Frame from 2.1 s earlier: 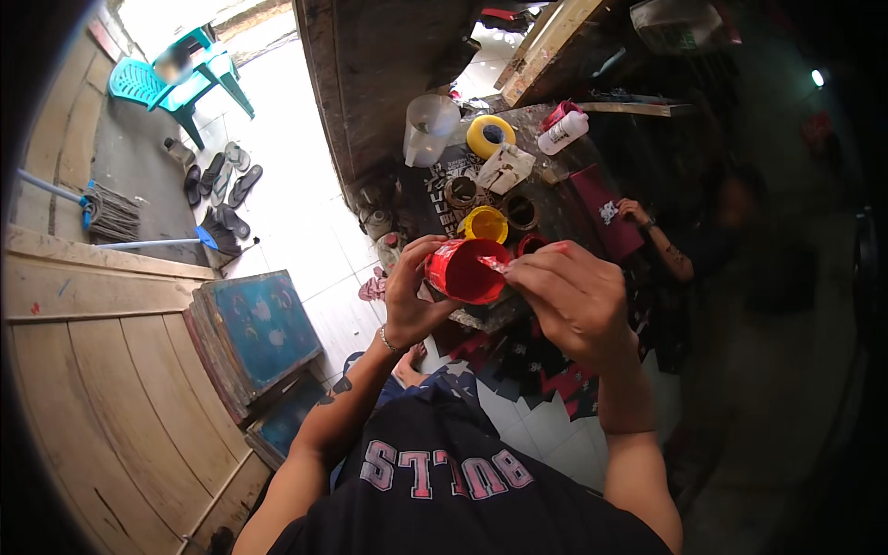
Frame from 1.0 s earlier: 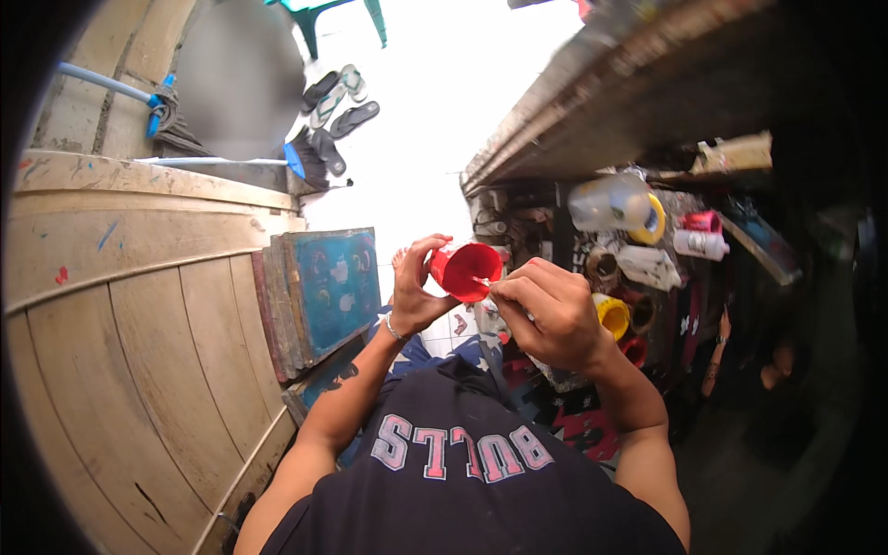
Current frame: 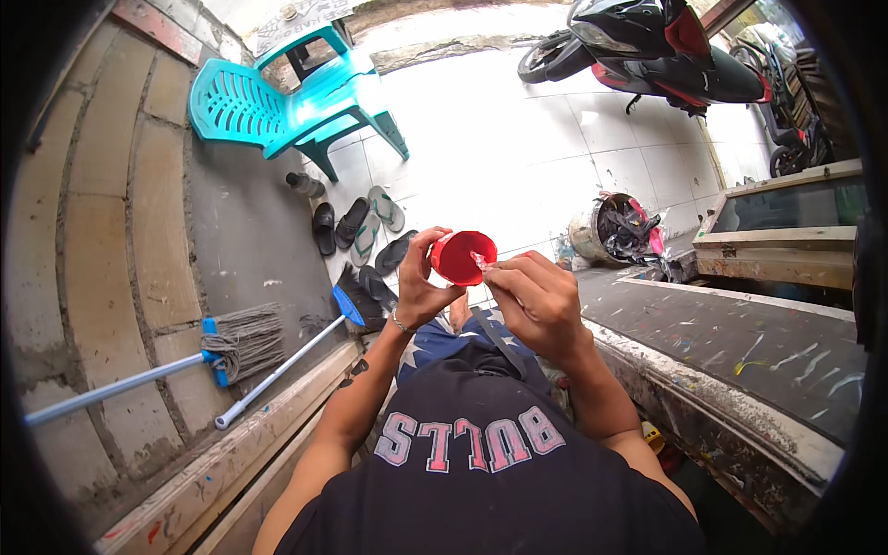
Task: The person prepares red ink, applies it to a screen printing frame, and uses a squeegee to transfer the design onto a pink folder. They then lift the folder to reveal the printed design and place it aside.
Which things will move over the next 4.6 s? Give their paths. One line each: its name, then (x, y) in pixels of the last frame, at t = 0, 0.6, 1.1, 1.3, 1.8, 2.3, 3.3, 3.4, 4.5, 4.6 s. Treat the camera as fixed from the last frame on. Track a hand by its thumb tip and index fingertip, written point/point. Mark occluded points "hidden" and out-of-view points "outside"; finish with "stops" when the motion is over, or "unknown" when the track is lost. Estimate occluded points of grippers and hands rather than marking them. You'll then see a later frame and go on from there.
red ink cup: (463, 258) (539, 62) (650, 51) (699, 65) (764, 97) (788, 110) (827, 167) (829, 170) (851, 282) (850, 292)
ink-stained stirring stick: (481, 262) (553, 39) (675, 38) (718, 57) (777, 92) hidden hidden hidden (854, 285) (854, 295)
left hand: (468, 280)/(445, 230) (523, 101)/(529, 58) (631, 76)/(642, 51) (679, 82)/(690, 64) (749, 105)/(757, 97) (780, 118)/(782, 110) (821, 169)/(824, 168) (822, 171)/(825, 171) (844, 282)/(846, 284) (844, 292)/(846, 293)
right hand: (495, 280)/(491, 273) (557, 56)/(558, 44) (674, 44)/(676, 42) (718, 60)/(720, 60) (777, 93)/(778, 94) (800, 111)/(800, 112) (837, 168)/(838, 169) (839, 171)/(840, 172) (854, 285)/(855, 285) (854, 296)/(855, 296)

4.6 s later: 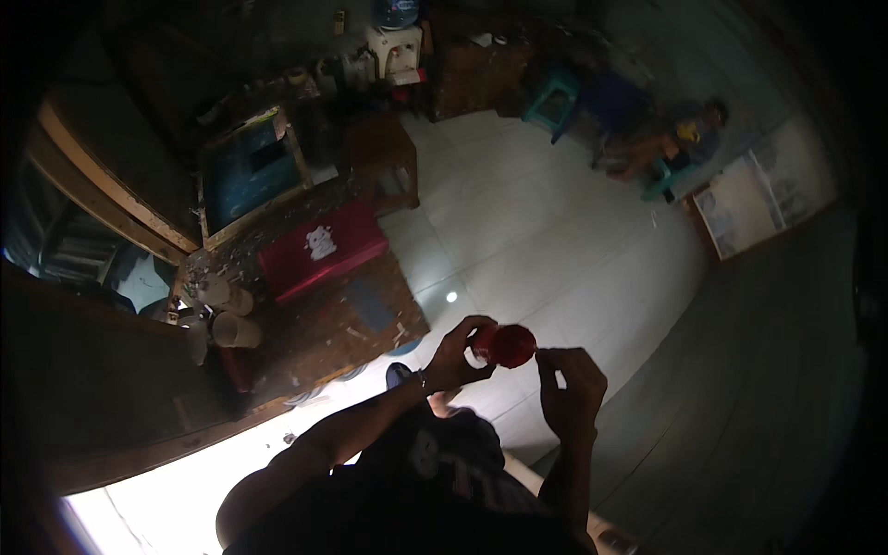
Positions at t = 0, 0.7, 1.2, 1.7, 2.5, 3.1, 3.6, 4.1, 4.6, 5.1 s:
red ink cup: (505, 345) (510, 124) (421, 78) (350, 87) (330, 160) (335, 205) (327, 196) stops
ink-stained stirring stick: (537, 350) (526, 97) (430, 44) (347, 59) (318, 129) (316, 176) (318, 185) stops
stained pink rag: hidden hidden hidden hidden hidden hidden hidden hidden (281, 63) (269, 86)
left hand: (494, 368)/(493, 323) (512, 158)/(493, 129) (433, 99)/(403, 95) (369, 100)/(337, 107) (335, 160)/(329, 181) (331, 206)/(339, 225) (366, 187)/(357, 205) (392, 184)/(365, 188) (333, 149)/(316, 143) (300, 125)/(298, 119)
right hand: (541, 356)/(542, 353) (533, 105)/(533, 100) (435, 51)/(432, 47) (354, 65)/(348, 63) (322, 132)/(318, 135) (318, 182)/(317, 186) (316, 196)/(310, 206) (308, 201)/(295, 211) (297, 97)/(292, 98) (273, 89)/(271, 85)

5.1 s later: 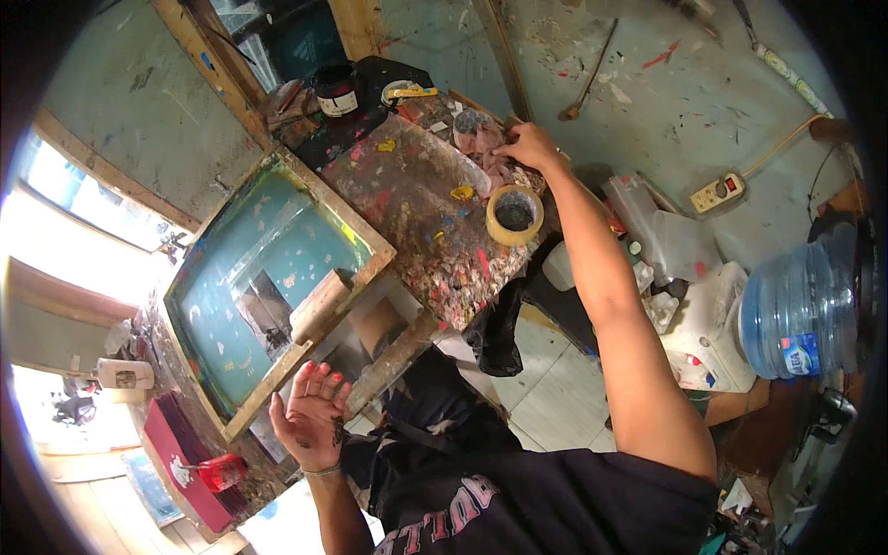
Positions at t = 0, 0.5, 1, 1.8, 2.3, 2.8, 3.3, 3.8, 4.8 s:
stained pink rag: (490, 143) (524, 99) (322, 410) (265, 512) (208, 456) (201, 446) (222, 462) (220, 465) (203, 468)
left hand: (269, 394)/(308, 363) (356, 298)/(390, 279) (339, 376)/(347, 361) (293, 488)/(295, 486) (245, 457)/(239, 486) (256, 476)/(244, 491) (249, 481)/(234, 488) (249, 483)/(234, 488) (258, 491)/(233, 485)
right hand: (500, 151)/(512, 138) (530, 98)/(533, 94) (354, 396)/(335, 382) (283, 473)/(278, 475) (215, 429)/(213, 427) (222, 436)/(221, 433) (250, 467)/(243, 462) (248, 471)/(242, 466) (237, 472)/(225, 468)

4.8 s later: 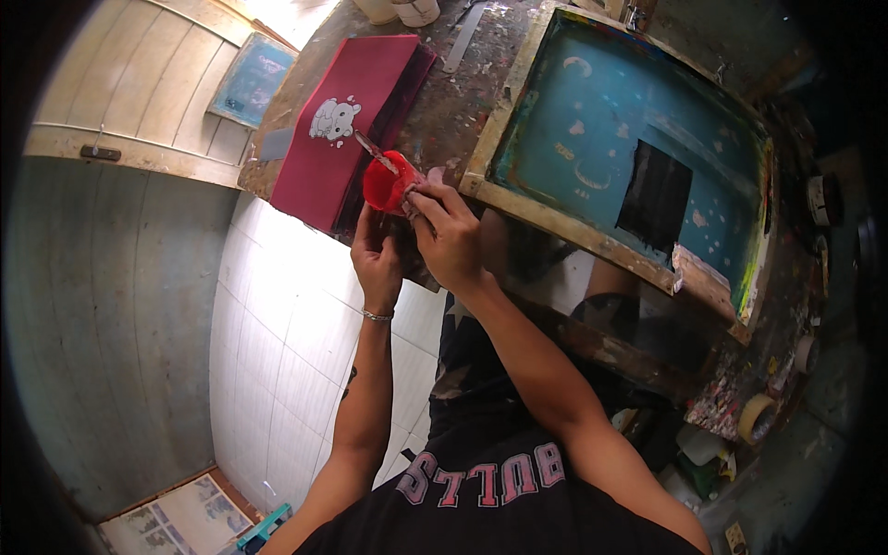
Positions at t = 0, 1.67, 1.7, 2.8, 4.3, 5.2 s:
stained pink rag: (425, 185) (439, 249) (440, 250) (442, 292) (457, 282) (441, 192)
left hand: (389, 236)/(372, 196) (446, 293)/(400, 244) (448, 292)/(401, 243) (434, 280)/(442, 266) (421, 296)/(432, 287) (387, 266)/(400, 256)
right hand: (416, 210)/(413, 192) (464, 236)/(444, 216) (465, 237)/(443, 217) (450, 291)/(442, 270) (488, 277)/(477, 270) (451, 211)/(436, 196)

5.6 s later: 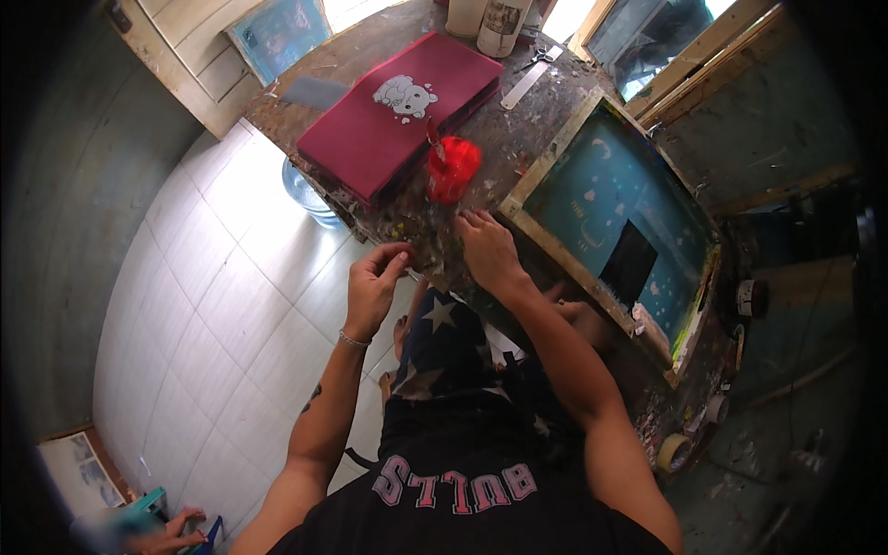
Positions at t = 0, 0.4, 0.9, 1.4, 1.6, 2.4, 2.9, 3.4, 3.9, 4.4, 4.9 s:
red ink cup: (452, 168) (452, 168) (452, 168) (452, 168) (452, 168) (452, 168) (452, 168) (452, 171) (444, 186) (440, 190) (421, 186)
stained pink rag: (463, 216) (488, 253) (508, 242) (473, 258) (459, 271) (520, 251) (511, 172) (480, 183) (473, 221) (499, 209) (462, 192)
left hand: (405, 253)/(411, 245) (422, 214)/(405, 176) (422, 216)/(409, 180) (446, 268)/(445, 240) (449, 279)/(456, 260) (452, 274)/(450, 267) (464, 220)/(432, 196) (473, 214)/(428, 182) (461, 222)/(420, 171) (456, 222)/(398, 192) (430, 216)/(390, 176)
right hand: (466, 238)/(460, 220) (495, 252)/(487, 235) (515, 239)/(505, 225) (488, 254)/(476, 236) (468, 272)/(455, 253) (517, 236)/(513, 235) (509, 157)/(504, 152) (480, 178)/(463, 176) (477, 211)/(460, 211) (501, 200)/(497, 191) (461, 204)/(459, 188)

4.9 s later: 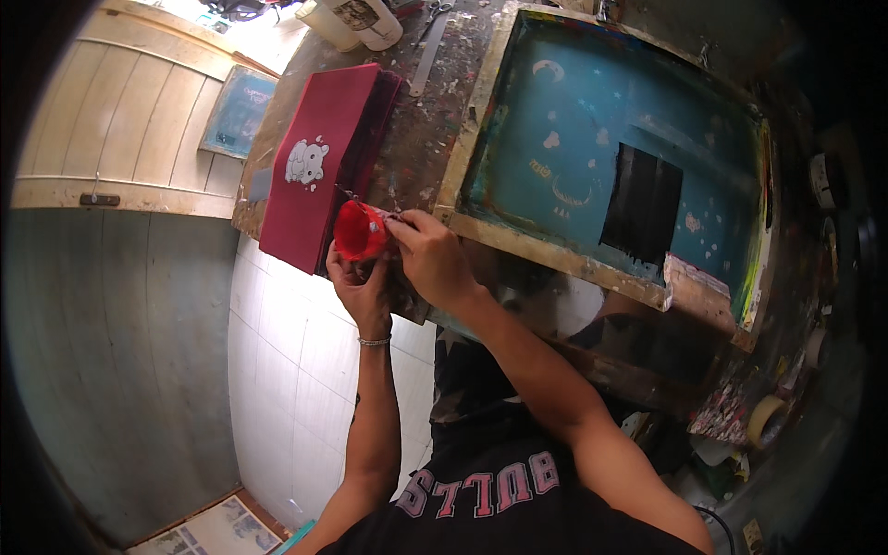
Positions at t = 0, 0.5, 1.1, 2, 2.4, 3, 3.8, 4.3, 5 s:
ink-stained stirring stick: (361, 207) (361, 207) (360, 207) (372, 209) (381, 248) (357, 271) stops
stained pink rag: (393, 222) (376, 212) (376, 205) (388, 204) (399, 237) (403, 190) (374, 230) (409, 246) (407, 241)
left hand: (388, 252)/(340, 233) (383, 251)/(341, 231) (383, 256)/(347, 232) (397, 262)/(363, 250) (387, 262)/(355, 239) (380, 270)/(352, 246) (383, 268)/(362, 248) (384, 265)/(354, 245) (373, 274)/(348, 243)
right hand: (398, 234)/(389, 220) (386, 203)/(376, 196) (387, 206)/(363, 203) (397, 195)/(379, 193) (404, 234)/(395, 224) (411, 198)/(415, 179) (384, 247)/(381, 231) (409, 255)/(413, 241) (407, 250)/(408, 241)

